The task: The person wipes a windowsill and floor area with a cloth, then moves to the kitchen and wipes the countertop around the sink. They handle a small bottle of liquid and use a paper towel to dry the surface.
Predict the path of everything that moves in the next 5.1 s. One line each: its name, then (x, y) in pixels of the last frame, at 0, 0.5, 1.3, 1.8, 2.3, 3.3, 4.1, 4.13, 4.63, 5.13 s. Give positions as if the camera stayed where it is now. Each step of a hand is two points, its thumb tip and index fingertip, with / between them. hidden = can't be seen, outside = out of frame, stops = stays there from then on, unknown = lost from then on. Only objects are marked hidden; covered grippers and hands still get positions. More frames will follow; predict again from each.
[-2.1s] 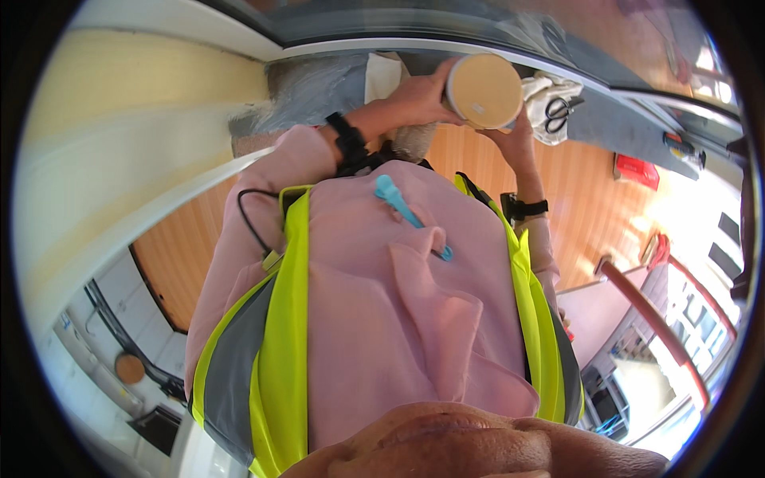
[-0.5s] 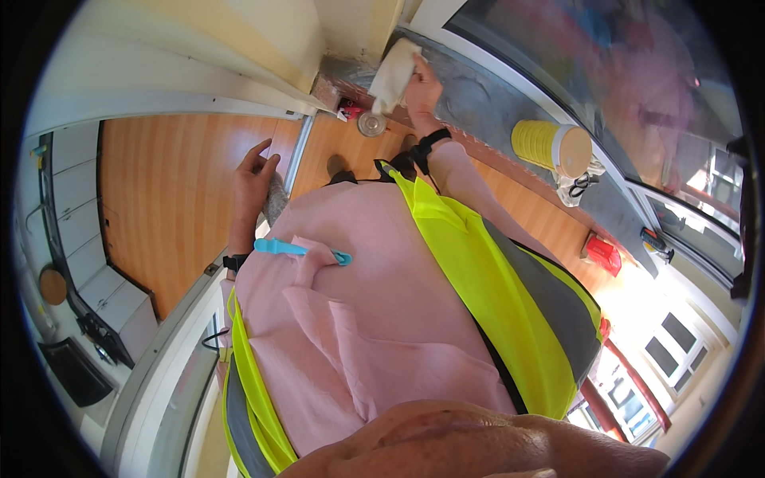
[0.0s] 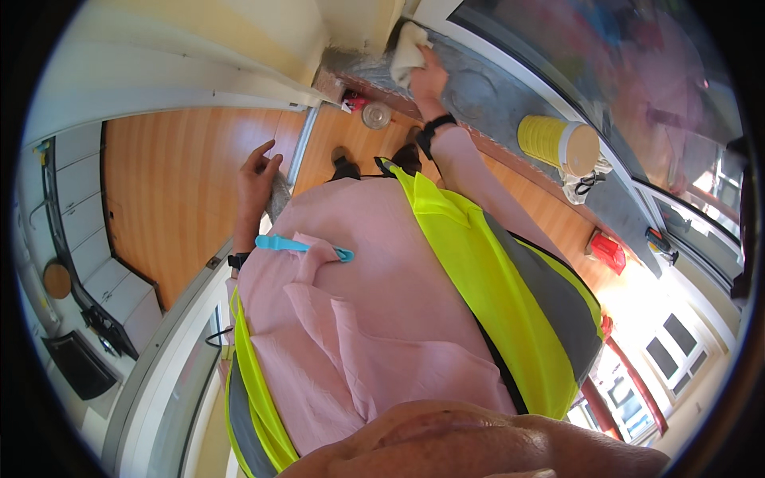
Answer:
yellow tub with tan lid: (558, 145) (558, 145) (558, 145) (558, 145) (558, 145) (558, 145) (558, 145) (558, 145) (559, 139) (478, 69)
small cream wiping cloth: (408, 54) (379, 71) (389, 77) (367, 83) (336, 81) (321, 113) (528, 183) (531, 183) (530, 179) (467, 130)
grey steel mesh scrubber: (280, 195) (281, 186) (280, 191) (280, 187) (277, 188) (281, 190) (453, 141) (465, 142) (509, 155) (413, 126)
left hand: (279, 158)/(273, 142) (283, 149)/(278, 132) (282, 150)/(276, 135) (282, 150)/(277, 134) (278, 155)/(273, 140) (283, 156)/(279, 140) (492, 134)/(509, 105) (507, 139)/(527, 107) (546, 150)/(554, 114) (452, 95)/(446, 42)
right hand: (416, 65)/(421, 47) (408, 83)/(400, 64) (408, 54)/(399, 44) (394, 76)/(389, 59) (344, 75)/(334, 64) (329, 96)/(320, 93) (547, 179)/(555, 167) (555, 180)/(563, 167) (558, 164)/(563, 149) (495, 100)/(495, 74)

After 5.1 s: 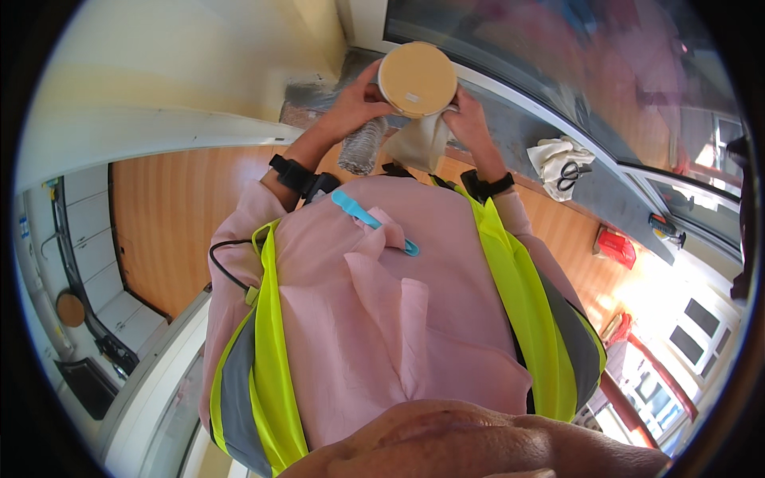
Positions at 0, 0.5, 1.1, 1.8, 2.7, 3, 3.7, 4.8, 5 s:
yellow tub with tan lid: (417, 81) (372, 69) stops
small cream wiping cloth: (418, 142) (385, 126) (522, 130) (434, 143) (405, 172) (467, 163) (469, 165) (396, 192) (378, 194)
grey steel mesh scrubber: (362, 146) (329, 127) (292, 176) (284, 195) (340, 208) (379, 171) (453, 188) (410, 214) (394, 217)
black scissors: (571, 174) (571, 174) (571, 174) (571, 174) (571, 174) (571, 174) (571, 174) (558, 190) (510, 158)
left hand: (393, 111)/(384, 62) (345, 94)/(343, 57) (301, 139)/(301, 121) (288, 162)/(292, 153) (339, 185)/(343, 183) (375, 156)/(382, 154) (474, 172)/(475, 171) (409, 190)/(411, 191) (390, 193)/(392, 191)
right hand: (445, 108)/(442, 82) (407, 90)/(399, 62) (542, 152)/(544, 135) (466, 169)/(464, 168) (417, 178)/(410, 171) (484, 179)/(481, 164) (507, 188)/(504, 178) (553, 189)/(555, 188) (502, 170)/(509, 152)

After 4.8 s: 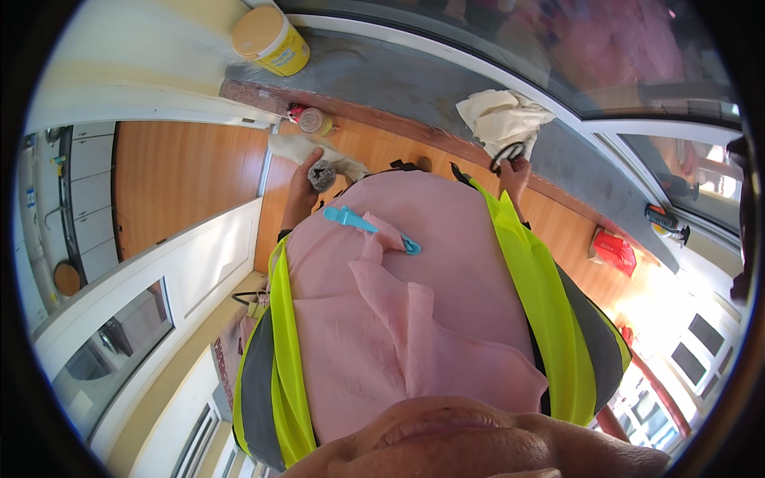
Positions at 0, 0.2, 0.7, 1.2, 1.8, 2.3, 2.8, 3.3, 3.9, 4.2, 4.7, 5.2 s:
small cream wiping cloth: (306, 152) (290, 154) (245, 202) (245, 191) (272, 152) (324, 139) (307, 161) (269, 185) (288, 173) (298, 171) (289, 200) (302, 225)
grey steel mesh scrubber: (322, 176) (306, 178) (267, 218) (267, 207) (294, 176) (333, 169) (321, 188) (285, 208) (306, 196) (317, 197) (310, 216) (323, 241)
black scissors: (508, 155) (432, 113) (351, 68) (348, 64) stops
large crumpled off-white cloth: (502, 121) (502, 121) (502, 121) (502, 121) (507, 124) (514, 134) (580, 176) (513, 115) (506, 113) (523, 153) (480, 114) (443, 138)
left hand: (318, 150)/(324, 152) (299, 153)/(306, 153) (252, 197)/(262, 198) (253, 187)/(263, 188) (291, 151)/(300, 155) (337, 145)/(345, 150) (320, 163)/(326, 165) (281, 185)/(291, 187) (304, 172)/(311, 175) (312, 172)/(321, 176) (297, 189)/(306, 192) (310, 221)/(315, 222)
right hand: (505, 157)/(511, 158) (430, 131)/(442, 113) (376, 67)/(365, 59) (363, 69)/(364, 60) (472, 105)/(506, 89) (486, 111)/(513, 99) (570, 175)/(579, 176) (466, 113)/(475, 106) (509, 123)/(522, 111) (543, 159)/(549, 151) (468, 133)/(488, 100) (473, 145)/(462, 128)

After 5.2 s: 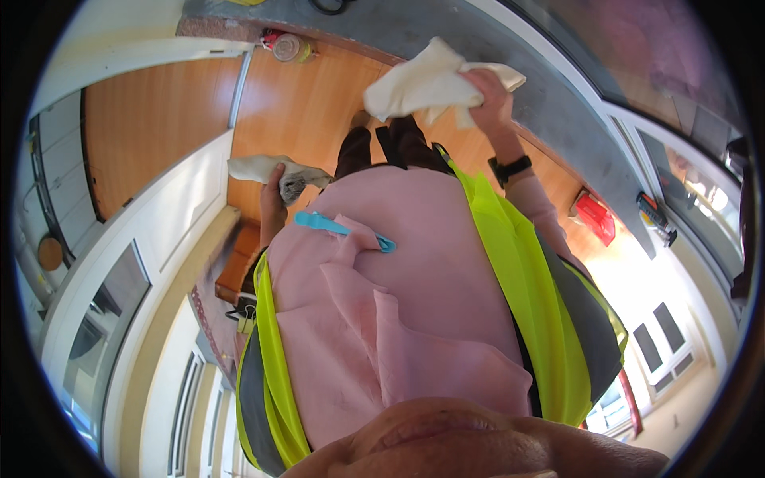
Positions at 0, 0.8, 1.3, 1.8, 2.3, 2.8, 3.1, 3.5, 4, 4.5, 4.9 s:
small cream wiping cloth: (269, 170) (272, 240) (310, 289) (301, 226) (321, 175) (265, 92) (262, 135) (268, 115) (265, 109) (276, 102) (319, 68)
grey steel mesh scrubber: (292, 186) (297, 250) (335, 288) (324, 245) (300, 191) (301, 145) (295, 170) (293, 152) (281, 147) (291, 142) (335, 113)
large crumpled off-white cloth: (436, 85) (397, 115) (399, 110) (368, 122) (308, 123) (299, 26) outside (426, 23) (515, 92) (537, 231) (467, 87)
small white cloth strip: (390, 98) (390, 98) (404, 100) (371, 105) hidden hidden hidden hidden hidden hidden hidden
left hand: (278, 166)/(284, 165) (277, 234)/(279, 237) (319, 280)/(324, 286) (314, 230)/(309, 229) (301, 156)/(312, 135) (288, 106)/(292, 96) (282, 143)/(287, 137) (285, 123)/(289, 120) (279, 116)/(282, 110) (294, 115)/(298, 113) (345, 86)/(342, 81)
right hand: (471, 96)/(461, 75) (403, 117)/(403, 115) (406, 114)/(411, 110) (375, 131)/(372, 123) (333, 132)/(322, 126) (336, 31)/outside outside (536, 231)/(537, 233) (502, 123)/(527, 102) (541, 230)/(548, 234) (459, 129)/(461, 101)

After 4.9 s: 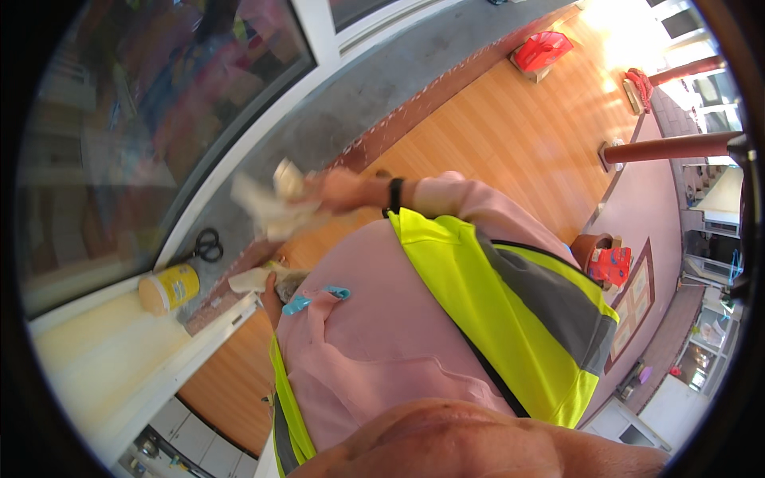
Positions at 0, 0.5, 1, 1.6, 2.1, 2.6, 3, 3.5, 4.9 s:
small cream wiping cloth: (252, 280) (278, 239) (365, 146) (481, 109) (598, 169) (623, 220) (629, 247) (617, 299) (610, 368)
grey steel mesh scrubber: (290, 286) (334, 235) (382, 182) (476, 143) (582, 182) (609, 224) (617, 246) (604, 299) (601, 365)
large crumpled off-white cloth: (277, 201) (563, 138) (575, 203) (530, 269) (533, 296) (518, 316) (512, 317) (501, 350) (507, 390)
left hand: (272, 271)/(273, 269) (300, 223)/(299, 224) (386, 154)/(380, 153) (490, 125)/(482, 129) (596, 182)/(587, 181) (620, 229)/(613, 227) (625, 254)/(619, 251) (612, 306)/(606, 302) (605, 372)/(602, 367)
right hand: (321, 210)/(291, 206) (570, 128)/(566, 137) (573, 221)/(579, 218) (538, 280)/(538, 277) (535, 303)/(534, 307) (521, 311)/(516, 314) (515, 316)/(508, 317) (504, 356)/(497, 358) (512, 386)/(506, 387)

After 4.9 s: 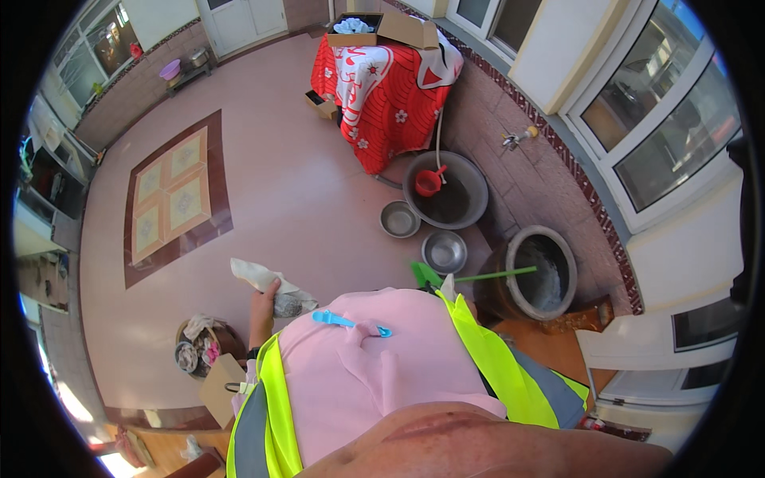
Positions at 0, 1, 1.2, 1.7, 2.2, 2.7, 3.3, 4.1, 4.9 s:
small cream wiping cloth: (261, 277) (269, 106) (252, 105) (263, 90) (283, 65) (336, 49) (351, 155) (367, 311) (423, 437)
grey steel mesh scrubber: (288, 305) (275, 126) (276, 117) (278, 96) (281, 79) (312, 58) (315, 146) (386, 226) hidden
large crumpled off-white cloth: (448, 287) (400, 66) (394, 71) (403, 39) stops
left hand: (278, 282)/(279, 283) (277, 106)/(277, 114) (265, 105)/(264, 115) (273, 93)/(273, 102) (288, 68)/(288, 74) (334, 49)/(337, 56) (331, 151)/(343, 158) (403, 234)/(399, 241) (468, 259)/(456, 264)
right hand: (451, 306)/(454, 302) (404, 66)/(412, 58) (396, 64)/(404, 62) (408, 38)/(415, 22) (399, 67)/(414, 65) (355, 133)/(364, 136) (323, 145)/(346, 160) (361, 314)/(362, 313) (419, 443)/(420, 438)

